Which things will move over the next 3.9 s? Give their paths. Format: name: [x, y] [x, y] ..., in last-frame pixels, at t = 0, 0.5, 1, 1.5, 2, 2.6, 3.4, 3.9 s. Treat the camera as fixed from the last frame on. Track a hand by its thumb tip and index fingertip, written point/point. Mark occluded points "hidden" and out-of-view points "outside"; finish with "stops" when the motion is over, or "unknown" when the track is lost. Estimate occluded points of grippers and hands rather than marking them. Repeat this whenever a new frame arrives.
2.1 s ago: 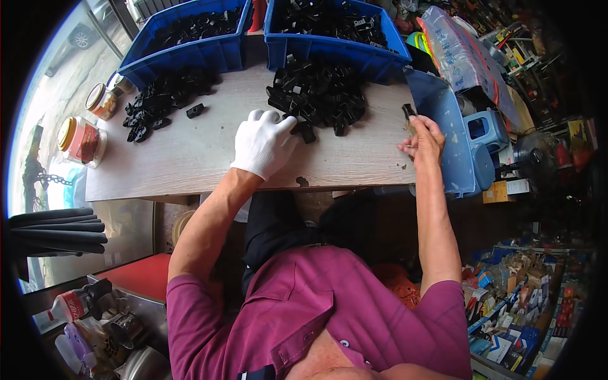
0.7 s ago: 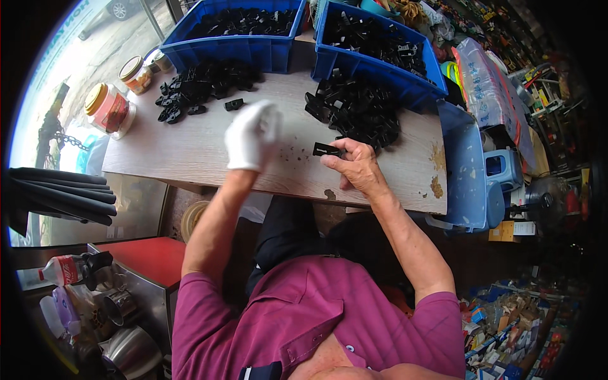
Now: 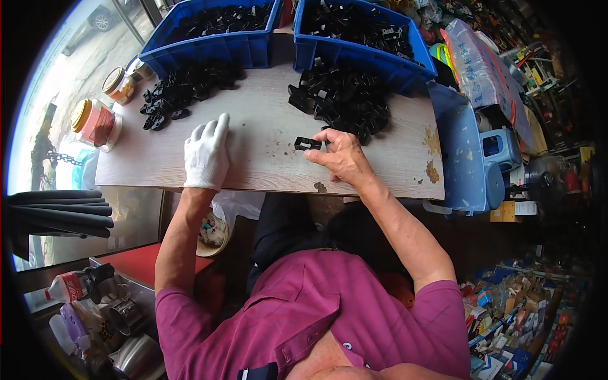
black plastic clip: [308, 143] [316, 145] [320, 148] [307, 148] [397, 128] hidden hidden hidden
small black plastic lever: [259, 118] [307, 143] hidden hidden hidden hidden hidden hidden
small black plastic lever: [181, 114] [181, 114] [181, 114] [181, 114] [200, 114] [215, 110] [298, 127] [314, 131]
left hand: [222, 135]/[226, 114] [296, 145]/[302, 133] [301, 155]/[312, 144] [283, 152]/[290, 134] [200, 119]/[194, 109] [209, 107]/[206, 105] [293, 133]/[290, 118] [305, 140]/[309, 124]
right hand: [307, 154]/[313, 143] [312, 154]/[309, 142] [315, 156]/[309, 144] [313, 159]/[312, 147] [397, 135]/[400, 133] [348, 136]/[355, 139] [323, 145]/[333, 142] [312, 149]/[314, 142]

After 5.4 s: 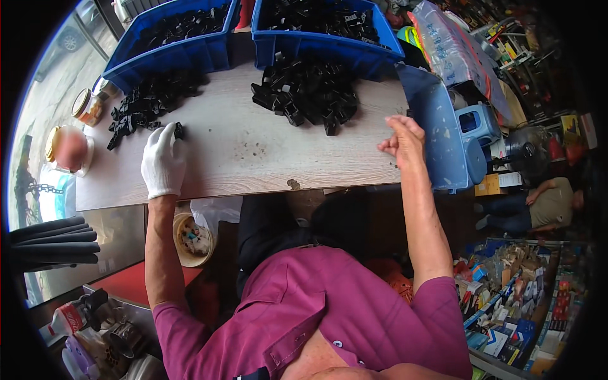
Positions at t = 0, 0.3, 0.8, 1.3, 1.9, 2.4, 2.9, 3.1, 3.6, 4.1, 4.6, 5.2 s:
black plastic clip: [331, 125] [331, 125] [331, 125] [329, 147] [306, 146] [305, 144] [319, 145] [318, 148] [360, 123] [406, 102] stops
small black plastic lever: [179, 130] [192, 128] [203, 125] [199, 125] [199, 125] [224, 125] hidden hidden hidden hidden hidden hidden
small black plastic lever: hidden [153, 130] [153, 130] [153, 130] [153, 130] [153, 130] [153, 130] [153, 130] [158, 126] [218, 130] [264, 134] [310, 128]
black plastic clip: hidden hidden hidden hidden hidden hidden hidden hidden hidden hidden [344, 121] [314, 140]
left hand: [175, 139]/[172, 124] [188, 143]/[191, 127] [202, 143]/[198, 122] [309, 154]/[319, 138] [247, 135]/[251, 119] [221, 134]/[223, 120] [299, 163]/[309, 145] [301, 170]/[308, 152] [156, 132]/[152, 117] [213, 137]/[215, 125] [261, 144]/[259, 127] [308, 136]/[307, 121]
right hand: [387, 118]/[389, 119] [335, 126]/[342, 126] [330, 127]/[337, 132] [328, 139]/[335, 152] [315, 139]/[322, 139] [309, 156]/[314, 144] [315, 156]/[308, 143] [317, 157]/[311, 144] [358, 130]/[364, 124] [342, 121]/[349, 109] [342, 121]/[346, 124] [316, 134]/[316, 149]

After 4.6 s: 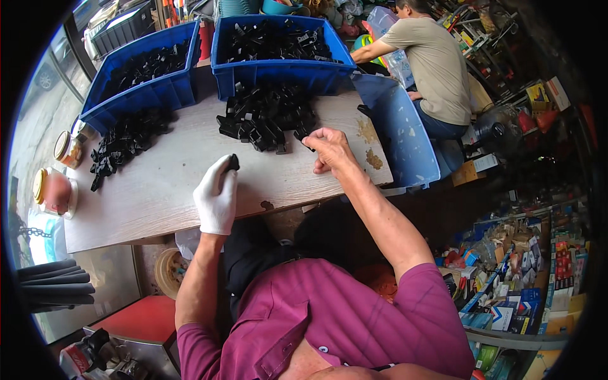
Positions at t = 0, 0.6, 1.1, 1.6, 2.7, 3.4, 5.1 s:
small black plastic lever: [233, 162] [273, 151] [252, 175] hidden hidden hidden hidden
black plastic clip: [306, 139] [281, 162] [263, 187] [280, 177] [355, 123] hidden hidden
small black plastic lever: hidden hidden hidden hidden [176, 145] [197, 151] hidden
black plastic clip: hidden hidden hidden hidden hidden [308, 131] [299, 164]
left hand: [232, 172]/[228, 157] [273, 159]/[270, 145] [245, 186]/[245, 171] [266, 196]/[272, 180] [184, 154]/[183, 152] [198, 160]/[198, 154] [284, 176]/[291, 163]
right hand: [304, 139]/[309, 141] [282, 156]/[284, 169] [272, 188]/[271, 171] [277, 189]/[270, 179] [356, 124]/[361, 125] [307, 137]/[310, 132] [293, 174]/[289, 162]

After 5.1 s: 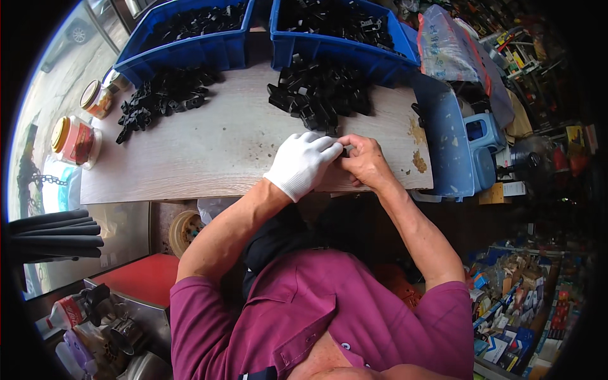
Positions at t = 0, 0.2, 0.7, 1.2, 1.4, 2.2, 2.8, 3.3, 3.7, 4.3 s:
black plastic clip: [346, 151] [341, 151] [408, 114] hidden hidden hidden hidden hidden hidden hidden
small black plastic lever: hidden hidden hidden [214, 109] [229, 116] [308, 137] hidden hidden hidden hidden
black plastic clip: hidden hidden [332, 132] [332, 132] [332, 132] [324, 139] [328, 141] [337, 142] [335, 144] [339, 136]
left hand: [329, 160]/[339, 148] [327, 163]/[336, 147] [196, 102]/[195, 97] [212, 112]/[208, 110] [226, 123]/[224, 114] [309, 144]/[309, 129] [311, 148]/[320, 138] [316, 162]/[327, 144] [315, 161]/[323, 146] [192, 113]/[194, 103]
right hand: [338, 159]/[335, 146] [337, 159]/[333, 147] [406, 118]/[409, 119] [339, 126]/[347, 126] [333, 125]/[339, 129] [333, 146]/[332, 129] [330, 152]/[327, 139] [332, 153]/[327, 141] [331, 152]/[328, 141] [339, 144]/[344, 138]

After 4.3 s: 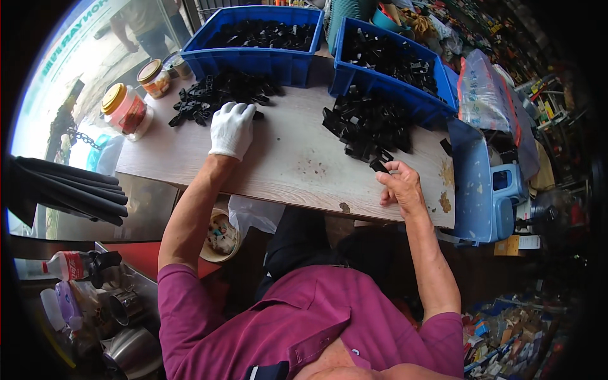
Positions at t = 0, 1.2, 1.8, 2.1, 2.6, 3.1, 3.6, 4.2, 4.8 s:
small black plastic lever: [257, 115] [293, 132] [338, 154] [343, 157] [343, 158] [346, 158] [340, 157] hidden hidden
left hand: [247, 117]/[251, 108] [284, 136]/[287, 134] [333, 162]/[332, 148] [337, 165]/[336, 152] [336, 167]/[338, 153] [338, 164]/[341, 154] [333, 166]/[336, 153] [356, 173]/[366, 164] [347, 196]/[364, 168]
right hand: [377, 174]/[382, 169] [381, 165]/[388, 168] [372, 170]/[375, 154] [366, 174]/[371, 163] [373, 170]/[372, 150] [373, 169]/[376, 154] [370, 169]/[373, 154] [367, 177]/[363, 167] [366, 178]/[363, 165]

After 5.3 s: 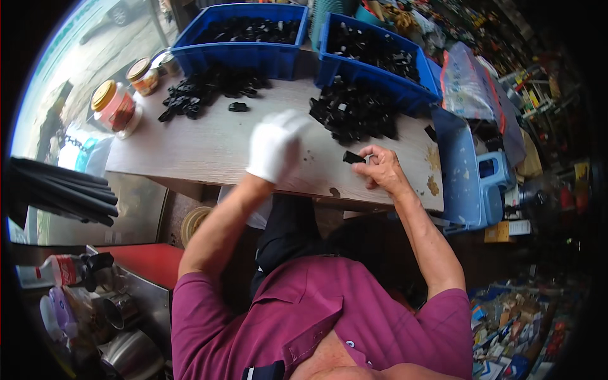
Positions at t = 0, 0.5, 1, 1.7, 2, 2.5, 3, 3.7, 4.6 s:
small black plastic lever: [238, 106] [254, 110] [287, 128] [291, 138] [341, 150] hidden hidden hidden hidden
black plastic clip: hidden hidden [360, 135] [356, 143] [349, 156] [358, 158] [397, 139] hidden hidden
left hand: [294, 136]/[306, 126] [249, 109]/[255, 105] [281, 127]/[291, 115] [284, 143]/[287, 133] [329, 154]/[337, 143] [334, 177]/[351, 154] [250, 102]/[257, 89] [276, 124]/[289, 113] [346, 154]/[347, 139]
right hand: [355, 166]/[358, 158] [419, 147]/[424, 144] [353, 143]/[356, 130] [356, 150]/[360, 142] [352, 166]/[353, 155] [352, 166]/[350, 156] [395, 145]/[401, 143] [381, 136]/[386, 134] [365, 155]/[368, 160]

